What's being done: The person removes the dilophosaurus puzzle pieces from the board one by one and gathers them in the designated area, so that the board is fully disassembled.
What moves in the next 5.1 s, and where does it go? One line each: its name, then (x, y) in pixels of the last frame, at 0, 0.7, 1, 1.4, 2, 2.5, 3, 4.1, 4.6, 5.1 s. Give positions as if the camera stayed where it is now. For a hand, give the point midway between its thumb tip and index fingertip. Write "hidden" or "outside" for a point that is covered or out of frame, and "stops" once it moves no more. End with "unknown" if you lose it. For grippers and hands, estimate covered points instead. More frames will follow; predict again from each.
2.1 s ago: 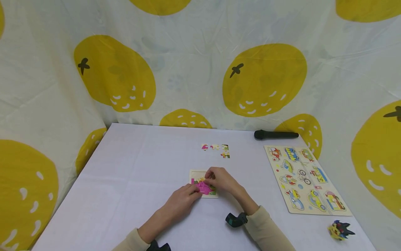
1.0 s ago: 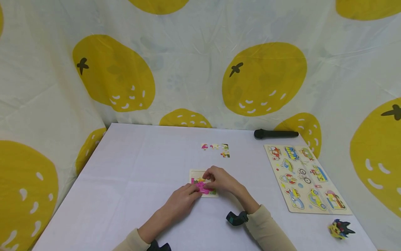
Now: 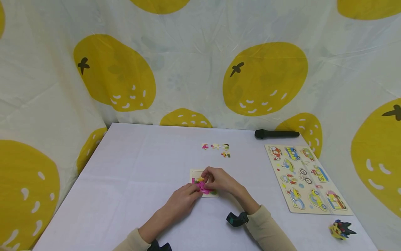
pink and yellow center puzzle piece: (202, 183) (205, 176) (210, 168) (216, 158) (216, 155) stops
right hand: (207, 183) (211, 176) (216, 169) (221, 159) (222, 155) (222, 155) (222, 154) (206, 169) (202, 178) (200, 181)

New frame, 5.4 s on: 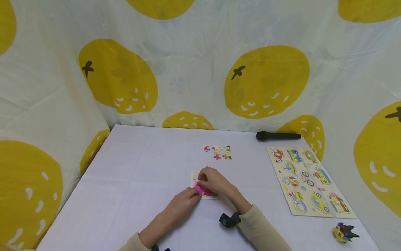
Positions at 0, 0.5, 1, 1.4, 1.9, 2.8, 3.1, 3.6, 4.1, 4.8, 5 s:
pink and green edge puzzle piece: (197, 183) (197, 182) (197, 182) (197, 177) (203, 168) (207, 156) stops
right hand: (202, 183) (203, 183) (203, 182) (204, 177) (209, 167) (214, 156) (215, 155) (213, 159) (214, 157) (216, 160) (217, 164)

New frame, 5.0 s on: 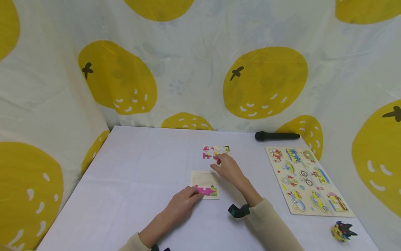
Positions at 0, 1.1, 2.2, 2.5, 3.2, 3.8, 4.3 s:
mostly green corner puzzle piece: (213, 191) (214, 189) (214, 189) (214, 189) (221, 177) (227, 169) (228, 165)
right hand: (216, 164) (218, 193) (218, 191) (218, 191) (226, 178) (233, 168) (235, 165)

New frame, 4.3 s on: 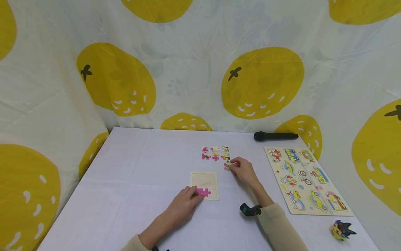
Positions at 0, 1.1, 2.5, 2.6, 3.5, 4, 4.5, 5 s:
mostly pink edge puzzle piece: (206, 192) (206, 192) (206, 192) (206, 192) (203, 191) (202, 191) (204, 187) (211, 175)
right hand: (234, 165) (233, 165) (210, 185) (209, 188) (209, 194) (209, 192) (211, 187) (217, 176)

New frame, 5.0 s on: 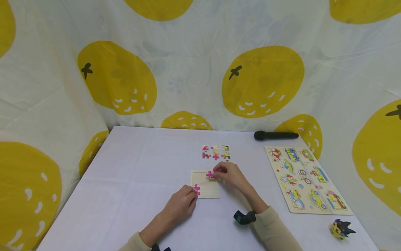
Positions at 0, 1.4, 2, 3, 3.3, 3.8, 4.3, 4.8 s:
mostly pink edge puzzle piece: (211, 174) (217, 164) stops
right hand: (217, 174) (222, 163) (221, 165) (214, 168) (209, 175) (203, 187) stops

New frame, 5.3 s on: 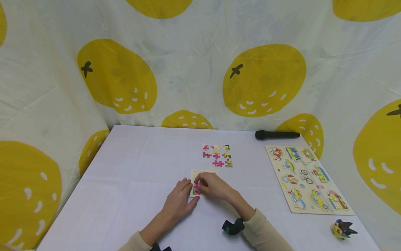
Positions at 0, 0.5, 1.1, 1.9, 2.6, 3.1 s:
pink and green corner puzzle piece: (196, 189) (197, 189) (203, 173) (207, 164) stops
right hand: (201, 186) (200, 187) (207, 170) (212, 160) (210, 164) (210, 163)

